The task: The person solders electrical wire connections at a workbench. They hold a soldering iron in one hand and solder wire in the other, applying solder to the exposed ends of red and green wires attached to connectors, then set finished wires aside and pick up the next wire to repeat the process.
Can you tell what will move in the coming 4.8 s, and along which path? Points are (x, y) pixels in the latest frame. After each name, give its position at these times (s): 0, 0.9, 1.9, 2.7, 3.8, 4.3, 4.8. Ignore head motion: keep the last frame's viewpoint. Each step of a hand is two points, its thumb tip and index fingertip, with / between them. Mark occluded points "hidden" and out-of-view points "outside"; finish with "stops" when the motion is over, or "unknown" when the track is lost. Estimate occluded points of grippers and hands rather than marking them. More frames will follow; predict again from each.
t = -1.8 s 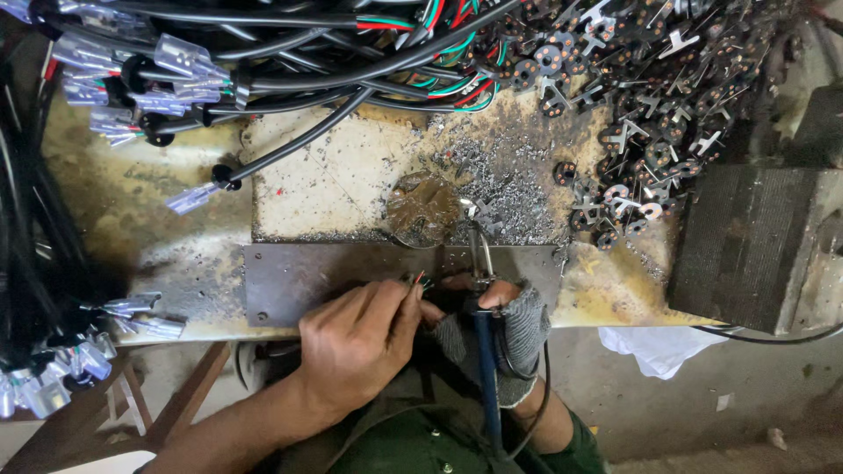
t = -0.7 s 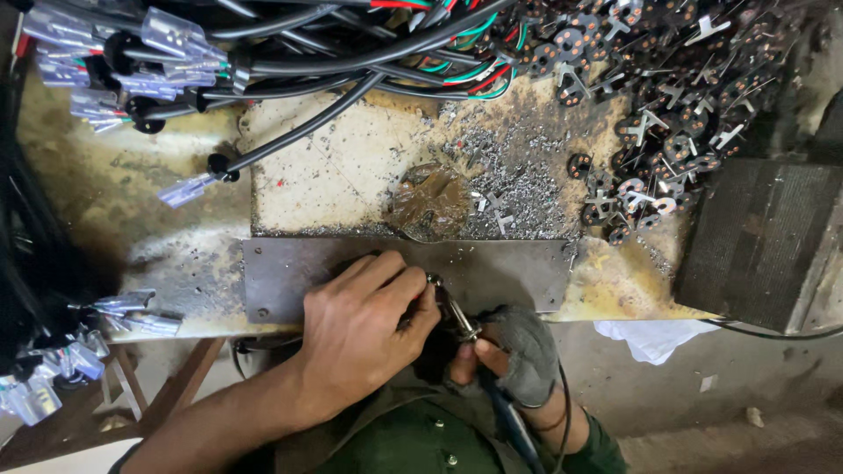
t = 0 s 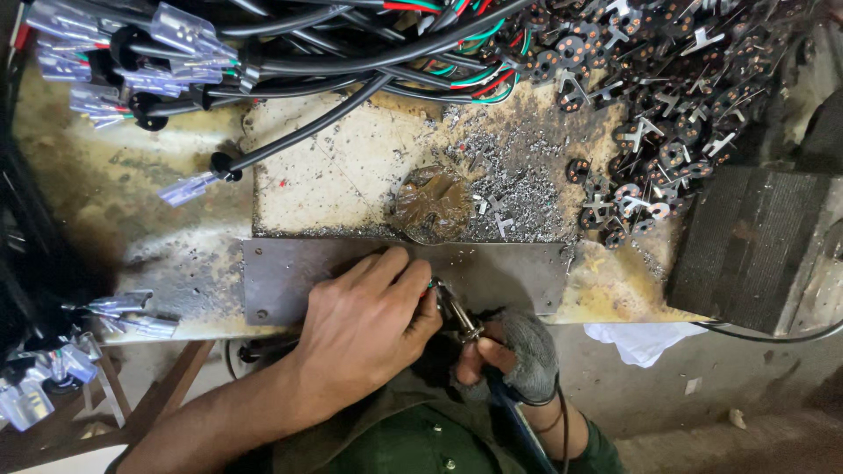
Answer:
blue-handled soldering iron: (498, 384) (525, 407) (556, 411) (675, 270) (630, 314) (567, 320) (589, 315)
black cable with red and green wires: (425, 294) (449, 325) (485, 349) (487, 335) (473, 325) (445, 317) (472, 308)
small black contact disc with metal tab: (435, 283) (435, 283) (435, 283) (435, 283) (435, 283) (429, 292) (456, 287)
small black contact disc with metal tab: hidden hidden hidden hidden (564, 286) (526, 261) (528, 267)
left hand: (432, 300)/(415, 290) (450, 337)/(440, 323) (479, 357)/(472, 343) (480, 351)/(475, 334) (471, 338)/(461, 329) (446, 328)/(432, 321) (472, 324)/(461, 316)
right hand: (479, 340)/(488, 355) (490, 357)/(492, 359) (536, 356)/(537, 359) (640, 222)/(690, 226) (572, 300)/(623, 278) (526, 270)/(585, 280) (545, 280)/(585, 269)

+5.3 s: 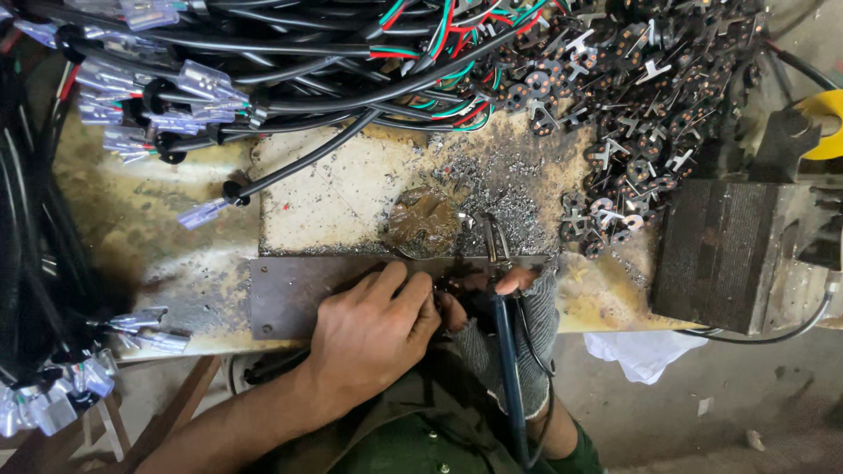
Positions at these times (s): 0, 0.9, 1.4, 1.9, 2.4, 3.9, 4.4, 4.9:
blue-handled soldering iron: (506, 323) (500, 338) (490, 330) (497, 345) (516, 330) (515, 331) (510, 338) (489, 339)
black cable with red and green wires: hidden hidden hidden (382, 354) (432, 347) (420, 318) (421, 283) (410, 282)
left hand: (430, 304)/(418, 302) (225, 183)/(437, 67) (73, 263)/(76, 186) (327, 393)/(317, 392) (430, 365)/(410, 363) (432, 323)/(424, 310) (418, 288)/(413, 280) (430, 278)/(412, 279)
right hand: (451, 302)/(496, 288) (448, 302)/(496, 297) (441, 297)/(485, 294) (451, 330)/(483, 312) (450, 318)/(505, 297) (454, 304)/(503, 294) (449, 303)/(496, 293) (465, 314)/(473, 295)

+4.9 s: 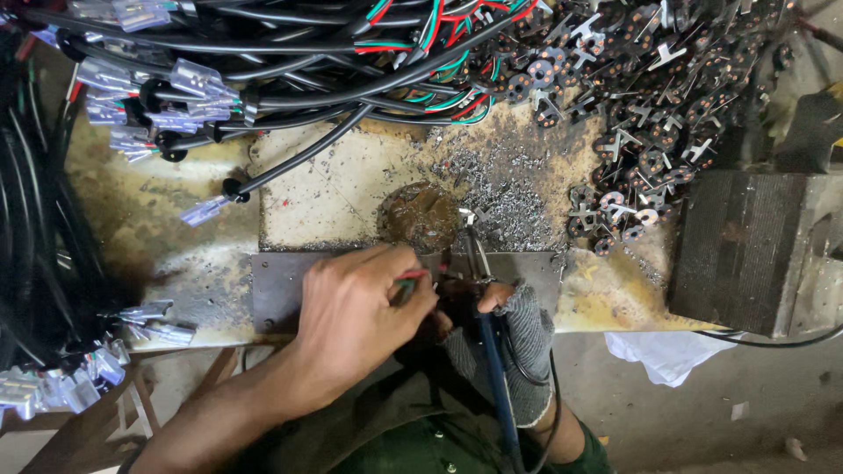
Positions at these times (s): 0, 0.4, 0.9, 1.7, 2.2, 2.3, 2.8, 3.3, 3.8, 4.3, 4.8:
blue-handled soldering iron: (490, 340) (524, 363) (518, 390) (520, 393) (521, 389) (536, 382) (540, 380) (499, 374) (489, 382) (506, 347) (505, 352)
black cable with red and green wires: (404, 280) (420, 311) (431, 303) stops
small black contact disc with metal tab: (445, 283) (427, 293) stops
left hand: (424, 277)/(406, 278) (433, 315)/(425, 308) (441, 312)/(424, 301) (438, 312)/(421, 301) (440, 310)/(421, 302) (440, 311)/(421, 303) (440, 311)/(420, 303) (439, 311)/(420, 301) (439, 309)/(421, 301) (438, 320)/(425, 296) (437, 309)/(434, 287)
right hand: (465, 314)/(474, 294) (490, 330)/(516, 320) (504, 347)/(510, 344) (497, 346)/(502, 346) (499, 355)/(511, 349) (507, 351)/(519, 344) (515, 334)/(515, 333) (483, 350)/(496, 338) (455, 355)/(474, 337) (476, 310)/(509, 295) (474, 311)/(493, 297)

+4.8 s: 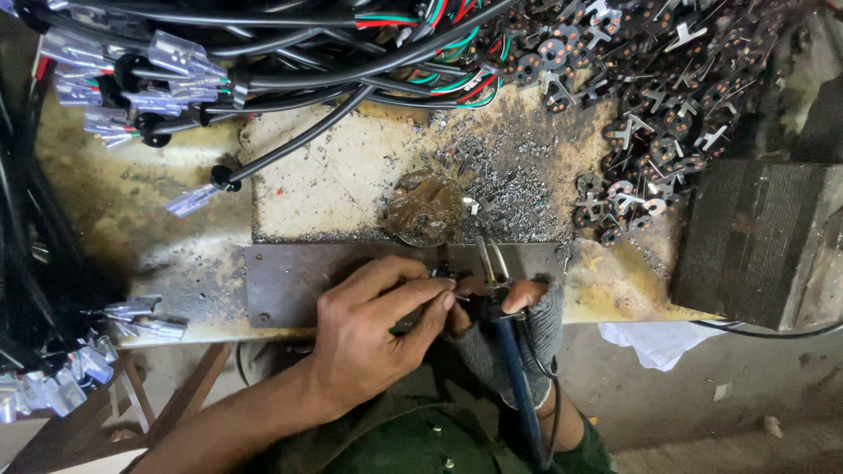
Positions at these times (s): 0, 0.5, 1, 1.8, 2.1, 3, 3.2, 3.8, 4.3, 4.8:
blue-handled soldering iron: (510, 345) (532, 348) (531, 336) (521, 341) (488, 337) (502, 349) (489, 388) (514, 388) (509, 393) (536, 379)
black cable with red and green wires: (439, 294) (448, 301) (454, 302) (422, 294) (429, 280) (428, 294) (417, 302) stops
left hand: (444, 304)/(441, 282) (436, 309)/(446, 286) (445, 309)/(446, 294) (441, 281)/(424, 287) (434, 293)/(419, 302) (428, 306)/(417, 297) (428, 307)/(411, 304) stops
right hand: (479, 304)/(497, 288) (469, 305)/(511, 299) (464, 291)/(477, 288) (453, 310)/(504, 295) (477, 304)/(457, 295) (475, 324)/(500, 305) (475, 353)/(477, 346) (483, 345)/(491, 344) (489, 348)/(492, 357) (497, 335)/(496, 347)

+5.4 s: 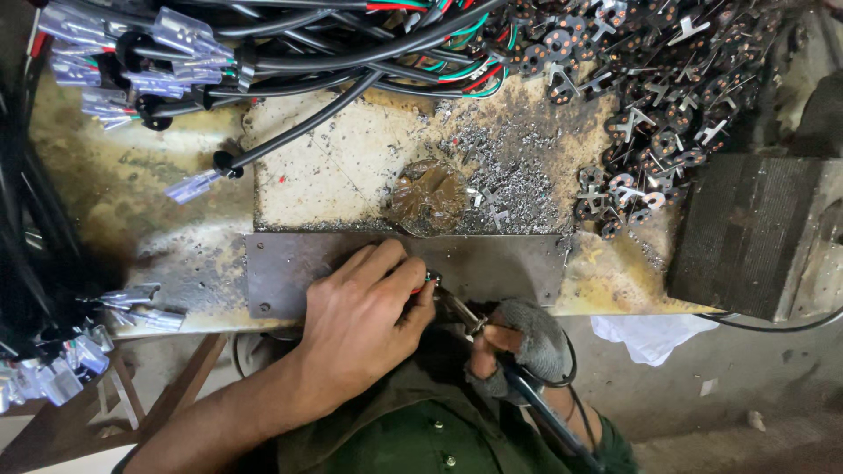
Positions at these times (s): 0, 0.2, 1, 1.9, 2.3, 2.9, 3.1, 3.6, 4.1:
blue-handled soldering iron: (516, 378) (518, 374) (648, 176) (524, 307) (512, 319) (531, 303) (507, 325) (506, 311) (493, 314)
black cable with red and green wires: (418, 290) (417, 289) (417, 289) (420, 286) (422, 286) (423, 278) (426, 279) (340, 334) hidden
small black contact disc with metal tab: (432, 278) (432, 278) (432, 278) (429, 277) hidden hidden hidden (400, 291) hidden
small black contact disc with metal tab: hidden hidden hidden hidden hidden (456, 261) (450, 270) (446, 269) (429, 264)
left hand: (428, 290)/(410, 290) (427, 294)/(410, 289) (428, 289)/(411, 289) (422, 294)/(408, 287) (421, 292)/(409, 285) (418, 289)/(404, 286) (415, 286)/(402, 286) (358, 352)/(346, 312) (17, 255)/(29, 223)
right hand: (489, 327)/(499, 325) (496, 339)/(506, 331) (620, 140)/(677, 131) (505, 267)/(516, 242) (518, 286)/(500, 259) (462, 283)/(518, 255) (455, 288)/(503, 278) (447, 278)/(500, 267) (437, 284)/(489, 263)

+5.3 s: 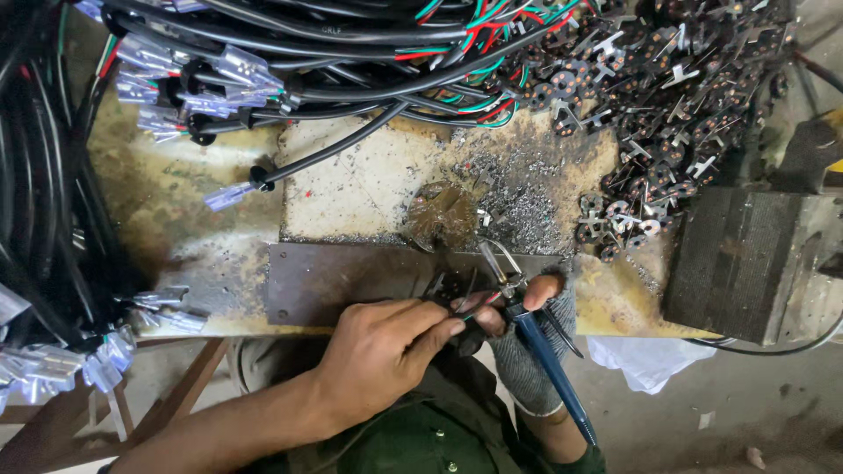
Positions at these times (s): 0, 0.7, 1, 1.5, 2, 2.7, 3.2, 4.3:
blue-handled soldering iron: (532, 334) (531, 340) (531, 335) (529, 335) (541, 341) (538, 346) (500, 343) (504, 398)
black cable with red and green wires: (458, 317) (436, 301) (440, 298) (450, 311) (426, 309) (419, 272) (422, 279) (434, 301)
left hand: (459, 329)/(444, 323) (417, 296)/(416, 279) (419, 315)/(432, 296) (423, 331)/(443, 312) (445, 317)/(428, 309) (415, 278)/(417, 259) (442, 282)/(432, 277) (445, 314)/(433, 297)
right hand: (476, 309)/(526, 299) (462, 319)/(505, 306) (470, 315)/(519, 301) (471, 306)/(506, 298) (472, 316)/(526, 306) (478, 304)/(528, 301) (454, 321)/(497, 304) (477, 356)/(471, 376)

